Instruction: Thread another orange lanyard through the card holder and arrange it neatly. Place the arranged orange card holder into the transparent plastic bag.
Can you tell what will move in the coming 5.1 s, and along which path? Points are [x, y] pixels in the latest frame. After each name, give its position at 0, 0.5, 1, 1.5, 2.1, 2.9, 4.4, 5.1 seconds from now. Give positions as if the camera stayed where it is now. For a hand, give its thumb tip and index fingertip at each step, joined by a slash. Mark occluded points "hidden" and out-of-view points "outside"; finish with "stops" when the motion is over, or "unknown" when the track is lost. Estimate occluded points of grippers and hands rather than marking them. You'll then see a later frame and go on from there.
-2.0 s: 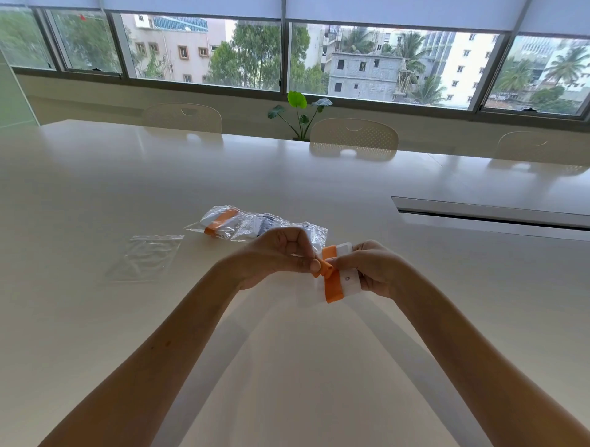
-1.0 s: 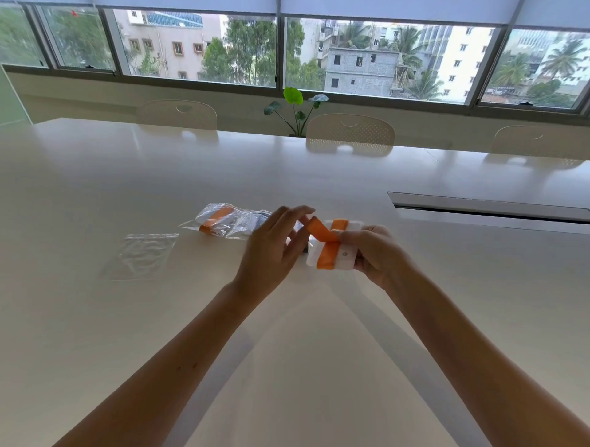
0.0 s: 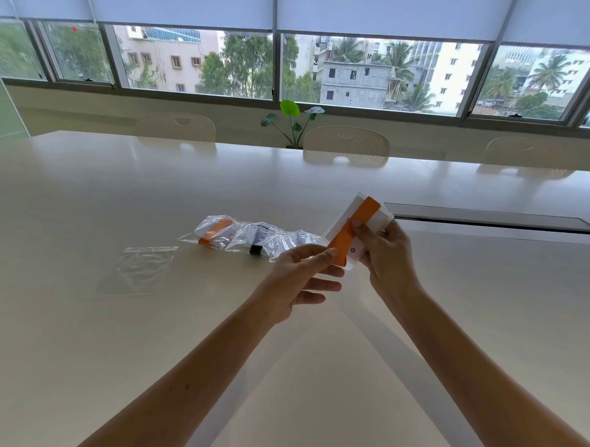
card holder with orange lanyard: [356, 230] [334, 242] [260, 283] [198, 298] [166, 291] stops
transparent zip bag: [140, 269] [140, 269] [140, 269] [140, 269] [140, 269] [122, 266] [118, 250] [125, 238]
left hand: [337, 248]/[341, 257] [317, 262]/[309, 271] [259, 287]/[258, 278] [223, 293]/[217, 272] [168, 247]/[163, 240] [133, 246]/[129, 257] [132, 240]/[131, 246] [134, 238]/[130, 245]
right hand: [358, 221]/[362, 213] [340, 231]/[340, 223] [276, 268]/[278, 262] [223, 287]/[250, 278] [204, 245]/[221, 240] [157, 276]/[149, 273] [137, 248]/[139, 245] [141, 237]/[131, 238]

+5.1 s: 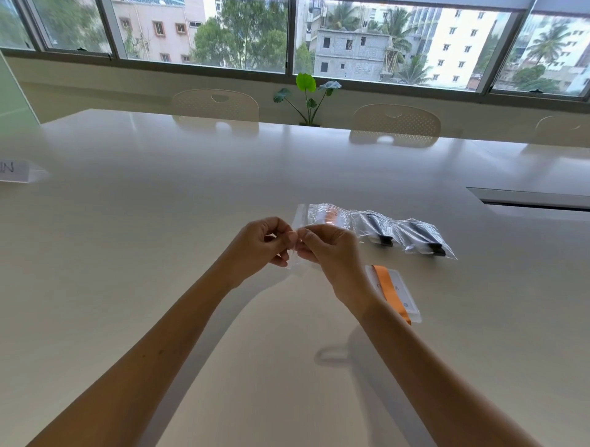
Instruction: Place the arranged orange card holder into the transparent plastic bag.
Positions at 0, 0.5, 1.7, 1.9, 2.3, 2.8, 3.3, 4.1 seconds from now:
transparent zip bag: [298, 235] [304, 223] [304, 227] [302, 226] [298, 225] [290, 227] [289, 228] [278, 233]
left hand: [293, 234]/[291, 241] [295, 230]/[288, 241] [274, 218]/[264, 232] [270, 218]/[260, 233] [271, 205]/[264, 229] [253, 208]/[263, 222] [246, 205]/[259, 218] [250, 205]/[240, 192]
right hand: [303, 233]/[294, 234] [302, 235]/[294, 227] [325, 229]/[318, 230] [325, 227]/[320, 228] [324, 220]/[324, 215] [311, 228]/[305, 219] [322, 236]/[312, 200] [301, 255]/[303, 204]

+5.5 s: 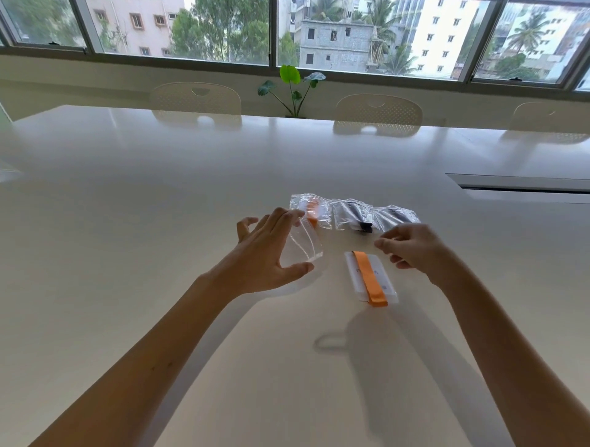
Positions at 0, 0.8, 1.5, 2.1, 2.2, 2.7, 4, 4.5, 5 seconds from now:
card holder with orange lanyard: [371, 277] [398, 275] [421, 203] [383, 199] [377, 202] [365, 209] [344, 265] [335, 258] [359, 265]
transparent zip bag: [297, 241] [315, 250] [317, 250] [309, 250] [309, 252] [313, 245] [305, 281] [308, 270] [322, 280]
left hand: [312, 267]/[303, 216] [328, 277]/[319, 221] [333, 277]/[317, 217] [328, 267]/[303, 210] [330, 270]/[305, 210] [339, 265]/[308, 203] [302, 234]/[309, 228] [288, 221]/[295, 217] [311, 243]/[306, 245]
right hand: [373, 243]/[379, 245] [358, 279]/[370, 270] [371, 215]/[382, 202] [343, 219]/[363, 206] [346, 216]/[368, 193] [339, 224]/[349, 209] [322, 248]/[325, 237] [326, 232]/[324, 232] [329, 246]/[323, 233]

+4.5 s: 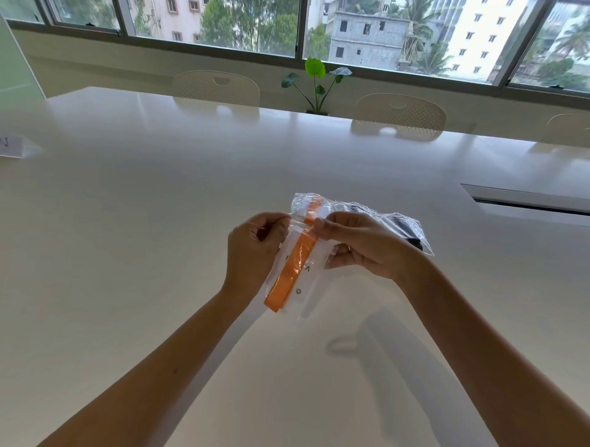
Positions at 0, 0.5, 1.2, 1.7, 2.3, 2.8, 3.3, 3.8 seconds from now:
card holder with orange lanyard: [294, 269] [314, 279] [320, 295] [323, 294] [321, 288] [318, 281] [318, 279] [316, 276]
transparent zip bag: [294, 271] [308, 283] [312, 297] [316, 295] [317, 290] [314, 284] [314, 281] [310, 278]
left hand: [281, 221]/[288, 218] [300, 245]/[296, 247] [299, 261]/[301, 256] [301, 253]/[298, 253] [297, 251]/[301, 251] [294, 245]/[294, 253] [294, 241]/[290, 249] [293, 232]/[292, 249]
right hand: [314, 236]/[314, 235] [318, 249]/[314, 236] [335, 270]/[328, 254] [337, 265]/[343, 257] [344, 260]/[335, 244] [341, 254]/[342, 257] [338, 248]/[342, 253] [337, 245]/[340, 251]

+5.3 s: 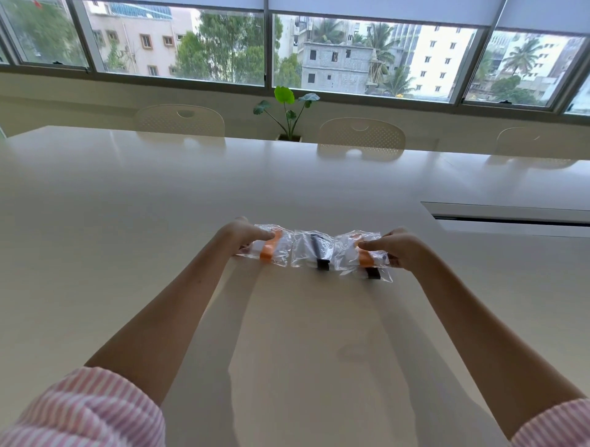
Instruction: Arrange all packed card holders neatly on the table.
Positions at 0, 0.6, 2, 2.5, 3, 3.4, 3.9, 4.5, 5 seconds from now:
card holder with orange lanyard: [362, 251] [361, 253] [314, 226] [315, 232] [295, 251] [216, 277] outside outside outside
transparent zip bag: [360, 253] [361, 255] [314, 228] [315, 234] [295, 253] [216, 280] outside outside outside
bagged card holder with orange lanyard: [268, 245] [281, 220] [307, 249] [311, 258] [295, 279] [207, 323] outside outside outside
bagged card holder with black lanyard: [313, 250] [313, 250] [313, 250] [323, 265] [311, 287] [225, 332] outside outside outside
bagged card holder with black lanyard: [372, 268] [375, 271] [325, 239] [329, 250] [318, 274] [217, 324] outside outside outside
left hand: [274, 236]/[255, 239] [279, 219]/[266, 220] [307, 217]/[296, 235] [309, 234]/[301, 242] [287, 251]/[283, 265] [209, 273]/[208, 286] outside/[18, 309] outside outside
right hand: [358, 249]/[379, 249] [356, 256]/[376, 254] [313, 225]/[325, 224] [314, 237]/[327, 240] [297, 258]/[304, 261] [221, 283]/[238, 278] [15, 297]/[52, 300] outside outside

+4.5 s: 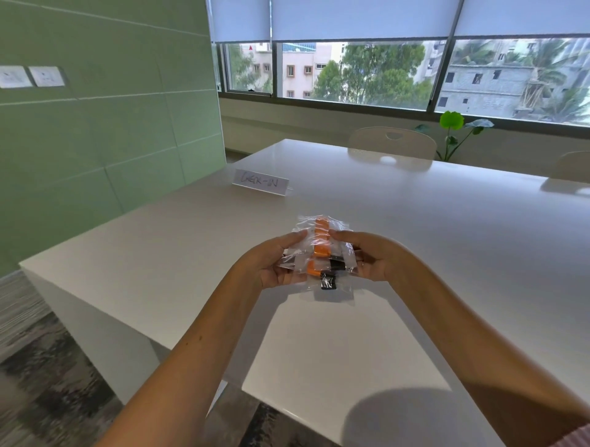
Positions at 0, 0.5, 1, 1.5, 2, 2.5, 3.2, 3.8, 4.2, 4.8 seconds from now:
card holder with orange lanyard: [322, 239] [261, 199] [237, 193] [211, 195] [199, 202] [195, 187] [194, 185] [181, 177] stops
transparent zip bag: [320, 241] [255, 196] [231, 189] [198, 188] [182, 193] [180, 181] [185, 180] [163, 169] stops
bagged card holder with orange lanyard: [312, 268] [229, 200] [202, 185] [153, 175] [127, 178] [122, 169] stops
bagged card holder with black lanyard: [327, 279] [243, 212] [213, 196] [165, 188] [139, 191] [129, 182] stops
bagged card holder with black lanyard: [337, 262] [274, 219] [249, 211] [225, 218] [215, 228] [222, 223] [234, 233] [232, 224] [233, 213] [224, 194]
left hand: [307, 236]/[305, 248] [256, 199]/[255, 210] [233, 193]/[234, 204] [204, 196]/[214, 195] [203, 192]/[207, 198] [198, 181]/[203, 185] [204, 183]/[199, 178] [208, 202]/[224, 195] [201, 205]/[218, 199] [203, 189]/[210, 182]
right hand: [322, 237]/[325, 245] [266, 203]/[272, 211] [239, 197]/[241, 200] [217, 200]/[231, 205] [207, 206]/[228, 210] [215, 195]/[224, 204] [224, 212]/[244, 223] [220, 212]/[240, 218] [234, 202]/[237, 208] [233, 193]/[235, 190]

